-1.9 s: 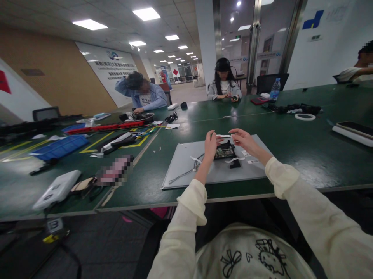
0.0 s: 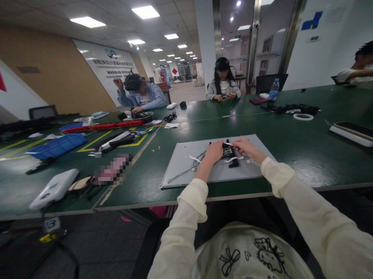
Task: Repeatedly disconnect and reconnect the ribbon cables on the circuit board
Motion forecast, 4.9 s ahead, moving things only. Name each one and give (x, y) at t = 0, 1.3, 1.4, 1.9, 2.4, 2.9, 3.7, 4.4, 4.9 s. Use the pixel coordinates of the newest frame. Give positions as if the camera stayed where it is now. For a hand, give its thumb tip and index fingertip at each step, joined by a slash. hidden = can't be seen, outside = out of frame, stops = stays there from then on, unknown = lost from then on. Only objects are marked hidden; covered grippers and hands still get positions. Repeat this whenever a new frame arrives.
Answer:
short white ribbon cable: (231, 160) (231, 160) (231, 160) (231, 160) (231, 160) (232, 158) (235, 150) (235, 157) (234, 156)
left hand: (221, 146)/(224, 141) (222, 147)/(225, 144) (221, 147)/(224, 144) (221, 147)/(224, 144) (221, 147)/(222, 144) (220, 146)/(223, 140) (233, 151)/(230, 158) (230, 157)/(228, 166) (230, 160)/(228, 163)
right hand: (230, 144)/(235, 147) (233, 148)/(232, 142) (234, 149)/(233, 143) (239, 150)/(238, 146) (234, 152)/(237, 156) (233, 156)/(239, 158) (235, 149)/(239, 152) (237, 155)/(240, 158) (238, 156)/(237, 154)

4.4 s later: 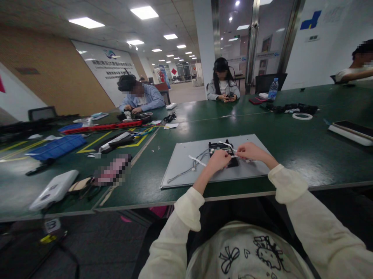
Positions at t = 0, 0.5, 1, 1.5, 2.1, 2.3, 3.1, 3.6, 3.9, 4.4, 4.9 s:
left hand: (229, 157)/(227, 166) (230, 159)/(227, 162) (223, 159)/(221, 160) (191, 151)/(187, 153) (193, 154)/(191, 158) (194, 153)/(191, 160) (195, 150)/(193, 152) (196, 155)/(194, 152) (196, 158)/(195, 153) (196, 156)/(196, 152) (192, 154)/(192, 150)
right hand: (236, 154)/(239, 158) (237, 156)/(237, 153) (244, 154)/(240, 151) (241, 150)/(239, 149) (240, 151)/(236, 150) (240, 151)/(236, 149) (224, 151)/(220, 148) (205, 170)/(199, 166) (205, 173)/(200, 170) stops

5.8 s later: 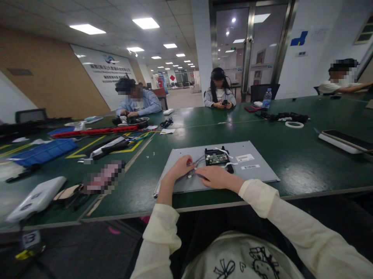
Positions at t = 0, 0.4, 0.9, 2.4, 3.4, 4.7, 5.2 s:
gray display panel with circuit board: (216, 167) (216, 167) (216, 167) (216, 167) (215, 167) (256, 147) (281, 148)
white ribbon cable: (222, 150) (222, 150) (222, 150) (225, 150) (285, 139) stops
left hand: (195, 166)/(192, 163) (192, 164)/(192, 164) (197, 170)/(192, 163) (221, 149)/(219, 148) (203, 143)/(205, 144) (204, 146)/(205, 148) (207, 149)/(207, 151)
right hand: (201, 179)/(195, 175) (201, 183)/(196, 177) (209, 182)/(202, 176) (230, 155)/(228, 155) (221, 191)/(212, 174) (234, 149)/(242, 144) (250, 144)/(262, 139)

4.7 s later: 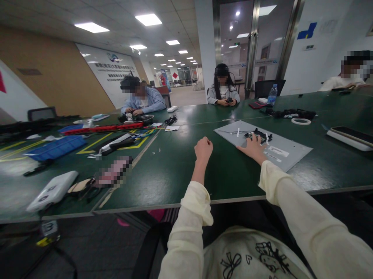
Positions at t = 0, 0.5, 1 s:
gray display panel with circuit board: (262, 143) (287, 144) (294, 143)
right hand: (238, 146)/(247, 140) (255, 140)/(267, 135) (261, 138)/(275, 135)

